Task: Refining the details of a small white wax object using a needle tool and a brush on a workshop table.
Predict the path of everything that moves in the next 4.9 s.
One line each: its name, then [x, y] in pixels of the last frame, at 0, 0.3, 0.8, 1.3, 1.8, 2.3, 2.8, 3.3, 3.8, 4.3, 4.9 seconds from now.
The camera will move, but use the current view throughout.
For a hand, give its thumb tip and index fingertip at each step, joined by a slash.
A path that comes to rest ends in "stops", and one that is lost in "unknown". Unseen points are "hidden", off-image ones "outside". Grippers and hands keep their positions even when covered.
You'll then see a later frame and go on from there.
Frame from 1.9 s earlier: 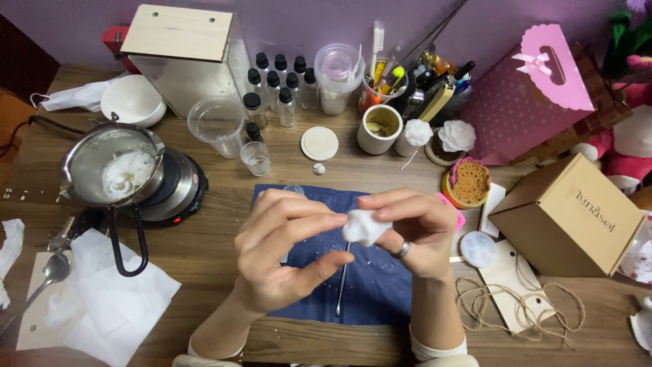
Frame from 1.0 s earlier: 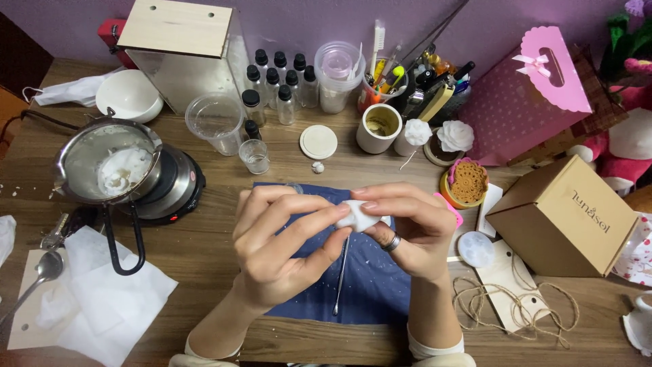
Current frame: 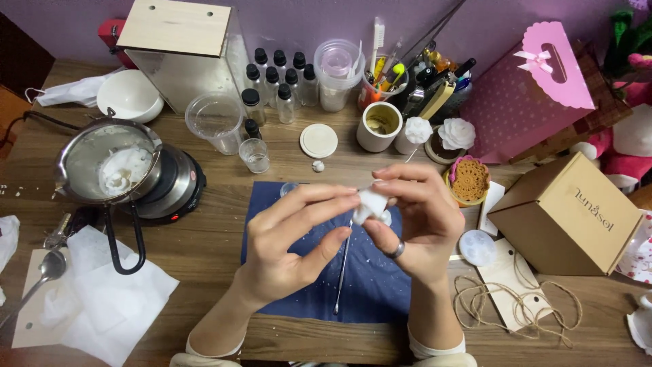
white molded wax piece: [370, 205] [352, 221] [348, 221] [347, 229] [355, 240] [361, 246] [350, 236] [346, 230] [350, 231] [354, 240] [348, 196]
left hand: [346, 226]/[355, 204] [344, 232]/[354, 202] [348, 240]/[357, 202] [354, 248]/[348, 205] [355, 254]/[354, 234] [355, 263]/[367, 247] [341, 249]/[351, 223] [348, 242]/[352, 219] [350, 235]/[357, 222] [348, 239]/[362, 233] [338, 187]/[355, 174]
right hand: [369, 221]/[381, 187] [359, 230]/[357, 204] [359, 236]/[365, 210] [363, 247]/[377, 225] [366, 250]/[382, 236] [373, 259]/[383, 249] [363, 251]/[378, 238] [359, 253]/[365, 234] [359, 243]/[364, 238] [364, 251]/[370, 247] [361, 204]/[369, 201]

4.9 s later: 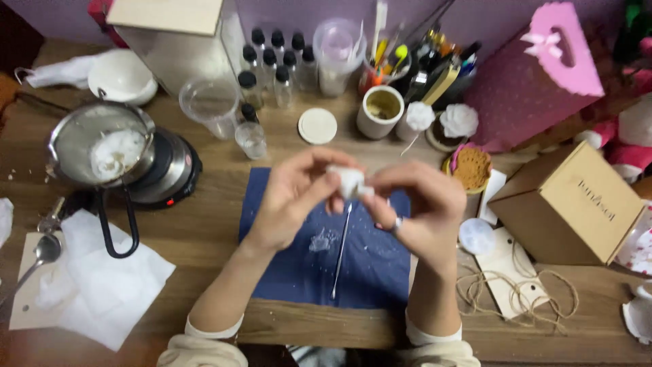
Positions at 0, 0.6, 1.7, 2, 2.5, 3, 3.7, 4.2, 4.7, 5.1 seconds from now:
white molded wax piece: [347, 181] [334, 176] [332, 188] [331, 191] [328, 195] [328, 191] [328, 195] [333, 205] [339, 201] [341, 201]
left hand: [337, 173]/[355, 160] [334, 183]/[354, 161] [333, 205]/[347, 172] [327, 194]/[344, 180] [329, 203]/[341, 187] [330, 203]/[343, 179] [329, 192]/[339, 188] [330, 199]/[346, 187] [332, 196]/[345, 190] [332, 194]/[347, 189]
right hand: [360, 190]/[368, 187] [349, 183]/[356, 174] [349, 201]/[356, 188] [348, 200]/[352, 193] [345, 206]/[346, 201] [349, 206]/[350, 203] [348, 208]/[351, 205] [353, 209]/[357, 208] [360, 208]/[362, 207] [367, 210]/[369, 211]

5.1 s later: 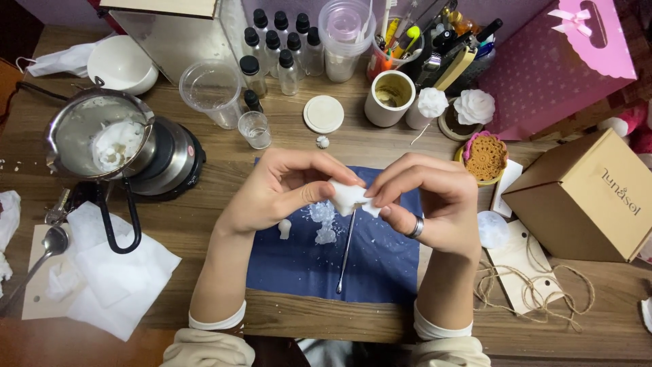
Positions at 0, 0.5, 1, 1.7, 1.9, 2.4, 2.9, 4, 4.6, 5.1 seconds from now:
white molded wax piece: [346, 197] [350, 201] [342, 201] [332, 190] [321, 184] [287, 173] [247, 214] [282, 185] [305, 188] [305, 185]
small white wax scrap: hidden [380, 212] [384, 209] [409, 195] [403, 187] [342, 170] [164, 153] hidden hidden hidden
left hand: [336, 190]/[353, 184] [339, 188]/[356, 184] [336, 176]/[355, 181] [322, 177]/[347, 173] [313, 159]/[340, 164] [268, 146]/[302, 147] [227, 188]/[266, 186] [256, 153]/[304, 168] [288, 155]/[320, 177] [289, 163]/[316, 172]
right hand: [374, 207]/[376, 208] [378, 216]/[385, 211] [382, 211]/[386, 202] [412, 197]/[416, 183] [410, 185]/[413, 172] [344, 165]/[354, 157] [159, 148]/[170, 145] [410, 230]/[411, 219] unknown

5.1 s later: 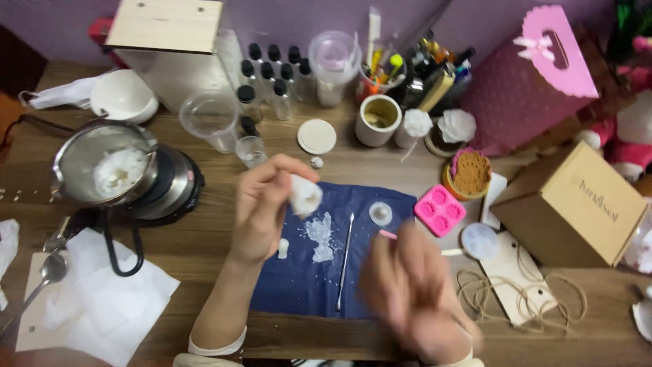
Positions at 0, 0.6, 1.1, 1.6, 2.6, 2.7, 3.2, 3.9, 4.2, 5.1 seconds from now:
white molded wax piece: [304, 195] [331, 199] [334, 206] [329, 209] [334, 223] [333, 225] [330, 226] [335, 223] [303, 198] [301, 219]
left hand: [289, 175]/[313, 183] [310, 188]/[341, 179] [309, 190]/[348, 186] [330, 230]/[337, 188] [344, 243]/[345, 211] [339, 245]/[343, 211] [339, 240]/[340, 211] [347, 232]/[357, 215] [331, 225]/[327, 205] [346, 204]/[309, 224]
right hand: [427, 307]/[417, 285] [334, 215]/[356, 195] [337, 219]/[353, 216] [348, 225]/[366, 216] [346, 226]/[353, 231] [347, 229]/[355, 232] [350, 232]/[356, 229] [359, 221]/[371, 219] [359, 220]/[363, 233] [361, 229]/[362, 237]

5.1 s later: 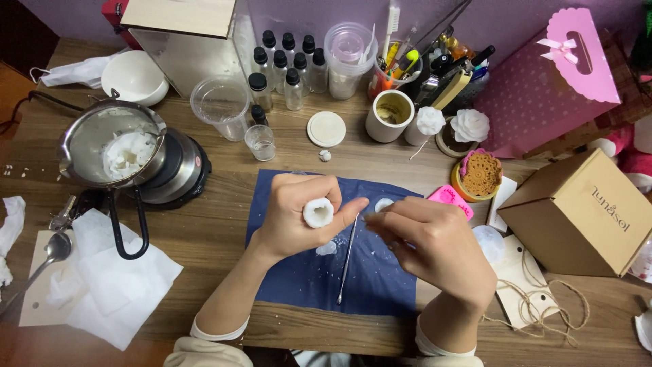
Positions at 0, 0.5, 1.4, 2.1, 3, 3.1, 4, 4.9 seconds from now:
white molded wax piece: [318, 212] [328, 217] [319, 214] [322, 247] [308, 230] [309, 229] [324, 199] [289, 241]
thin metal sculpting tool: [347, 257] [347, 257] [347, 257] [347, 257] [347, 257] [347, 257] [347, 257] [379, 302]
left hand: [364, 199]/[326, 217] [361, 198]/[336, 216] [352, 195]/[337, 207] [369, 222]/[385, 219] [353, 199]/[365, 203] [351, 199]/[360, 205] [348, 204]/[350, 195] [307, 248]/[310, 226]
right hand: [375, 225]/[377, 234] [369, 224]/[376, 234] [363, 226]/[364, 240] [376, 226]/[378, 227] [368, 206]/[364, 218] [371, 207]/[366, 217] [360, 232]/[363, 230] [374, 284]/[369, 283]

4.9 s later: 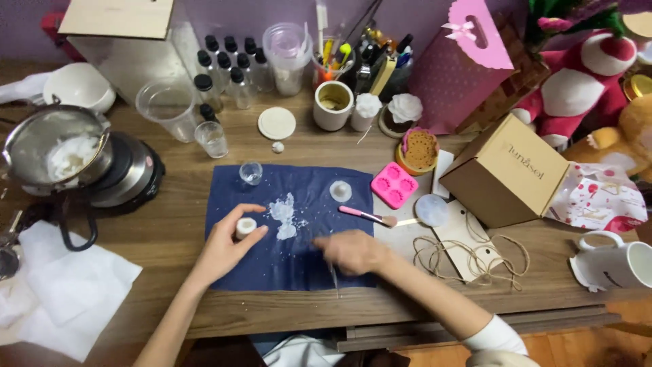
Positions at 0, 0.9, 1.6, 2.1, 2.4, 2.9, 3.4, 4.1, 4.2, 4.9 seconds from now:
white molded wax piece: [246, 227] [242, 185] [254, 188] [263, 193] [263, 196] [267, 200] [264, 195] [286, 196] [287, 197] [285, 204]
thin metal sculpting tool: [331, 265] [311, 136] [274, 157] [265, 161] [268, 163] [280, 158] [285, 151] [298, 143] [300, 146] [315, 150]
left hand: [264, 232]/[265, 211] [281, 161]/[248, 183] [294, 164]/[259, 186] [297, 161]/[265, 188] [298, 162]/[265, 191] [298, 164]/[264, 193] [298, 161]/[265, 188] [304, 171]/[282, 188] [304, 173]/[283, 189] [302, 173]/[278, 195]
right hand: [329, 255]/[326, 256] [339, 164]/[333, 168] [305, 195]/[315, 192] [295, 204]/[306, 198] [298, 205]/[305, 200] [313, 203]/[318, 197] [319, 193]/[328, 191] [312, 181]/[300, 180] [312, 182]/[302, 180] [309, 190]/[322, 195]

